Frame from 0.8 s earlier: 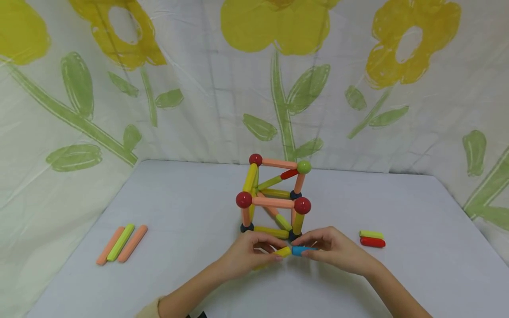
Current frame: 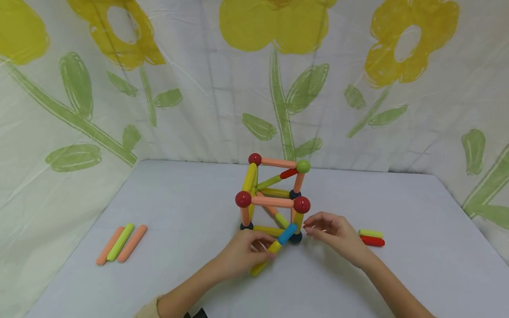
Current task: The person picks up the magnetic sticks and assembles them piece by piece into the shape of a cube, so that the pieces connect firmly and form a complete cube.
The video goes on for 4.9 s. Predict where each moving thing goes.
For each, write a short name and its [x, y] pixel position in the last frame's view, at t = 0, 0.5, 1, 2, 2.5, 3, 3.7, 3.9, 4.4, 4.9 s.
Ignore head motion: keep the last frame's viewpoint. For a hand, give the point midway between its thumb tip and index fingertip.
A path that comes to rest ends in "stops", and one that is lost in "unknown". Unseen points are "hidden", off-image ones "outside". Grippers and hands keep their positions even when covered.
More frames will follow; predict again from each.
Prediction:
long yellow magnetic stick: [266, 258] [266, 248] [268, 242] [262, 232] [261, 229] [263, 227] [263, 222] stops
short blue magnetic stick: [287, 234] [284, 222] [287, 221] [284, 217] [283, 217] [284, 215] [287, 212] stops
left hand: [274, 251] [273, 239] [274, 235] [251, 242] [245, 234] [245, 231] [246, 227] [246, 227] [245, 226] [238, 231]
right hand: [304, 229] [295, 233] [293, 234] [294, 235] [294, 235] [294, 234] [295, 234] [295, 234] [294, 234] [304, 203]

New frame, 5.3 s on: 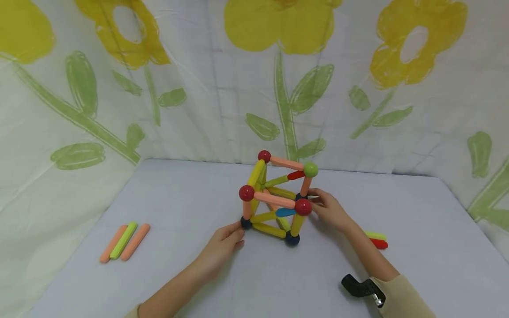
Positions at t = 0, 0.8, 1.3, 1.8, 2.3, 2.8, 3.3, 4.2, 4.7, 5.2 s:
long peach magnetic stick: [135, 242] [135, 242] [135, 242] [135, 242] [151, 248] [196, 228] [278, 201] [284, 204] [288, 208] [289, 208]
left hand: [239, 226] [244, 190] [186, 206] [135, 225] [157, 245] [199, 218] [279, 198] [287, 210] [291, 211] [294, 213]
right hand: [301, 198] [300, 238] [301, 238] [303, 235] stops

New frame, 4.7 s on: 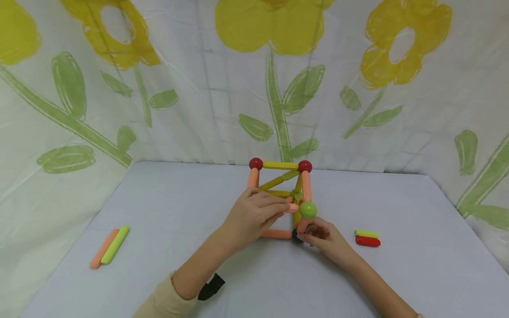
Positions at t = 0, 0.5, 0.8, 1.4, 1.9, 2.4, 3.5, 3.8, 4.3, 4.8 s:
long peach magnetic stick: [104, 248] [104, 248] [104, 248] [108, 247] [110, 246] [131, 235] [275, 223] [278, 227] [274, 219] [277, 219]
short lime magnetic stick: [367, 233] [367, 233] [367, 233] [367, 233] [366, 233] [363, 233] [315, 211] [314, 208] [314, 214] [299, 191]
left hand: [284, 211] [287, 213] [282, 211] [133, 214] [118, 234] [141, 229] [286, 226] [291, 228] [281, 223] [283, 217]
right hand: [298, 234] [298, 234] [298, 233] [363, 224] [362, 230] [362, 232] [310, 214] [313, 202] [305, 213] [311, 195]

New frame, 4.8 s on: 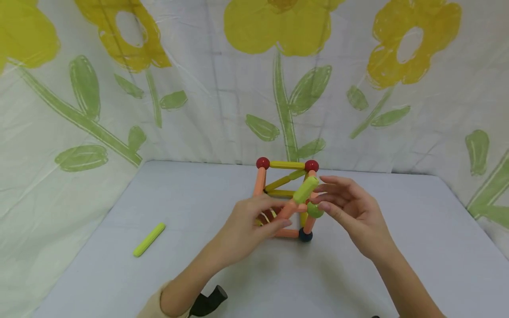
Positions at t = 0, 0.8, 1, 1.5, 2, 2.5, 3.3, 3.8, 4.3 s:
long peach magnetic stick: [284, 216] [261, 181] [261, 182] [274, 199] [280, 266] [297, 284] [293, 281] [283, 249] [291, 257]
short lime magnetic stick: [305, 190] [266, 152] [267, 152] [294, 195] [293, 220] [293, 220] [291, 219] [323, 226] [318, 242]
left hand: [289, 215] [262, 181] [261, 179] [267, 187] [267, 202] [298, 280] [293, 282] [288, 248] [292, 257]
right hand: [318, 193] [307, 205] [306, 207] [307, 208] [308, 207] [314, 203] [293, 217] [321, 230] [318, 241]

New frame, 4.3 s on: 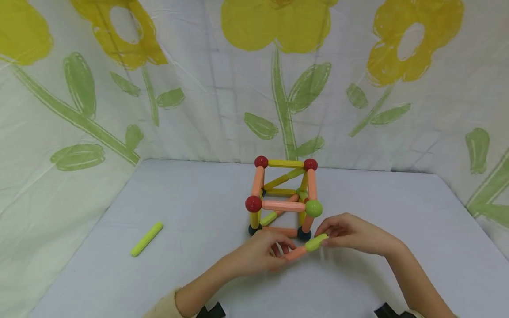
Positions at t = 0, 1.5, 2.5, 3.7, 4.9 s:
long peach magnetic stick: [289, 257] [273, 241] [273, 229] [275, 230] [274, 223]
short lime magnetic stick: [317, 242] [297, 222] [296, 217] stops
left hand: [290, 257] [260, 252] [253, 234] stops
right hand: [317, 241] [302, 213] stops

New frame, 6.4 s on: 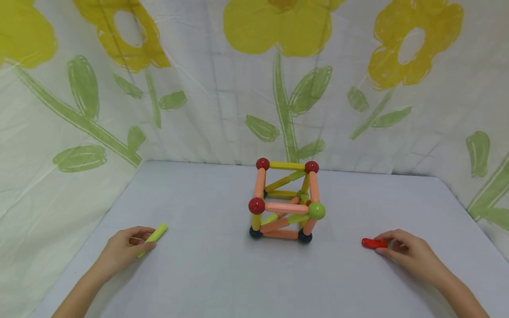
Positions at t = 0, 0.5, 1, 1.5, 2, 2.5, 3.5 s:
long lime magnetic stick: [152, 240] [211, 223] [266, 221] [280, 229] [279, 206] [270, 184] [280, 186]
short red magnetic stick: [375, 244] [350, 215] [321, 207] [314, 210] [295, 172] [286, 154] [302, 170]
left hand: [152, 237] [212, 221] [269, 221] [282, 231] [280, 207] [268, 183] [279, 189]
right hand: [376, 246] [349, 220] [321, 212] [313, 210] [320, 191] [328, 176] [307, 164]

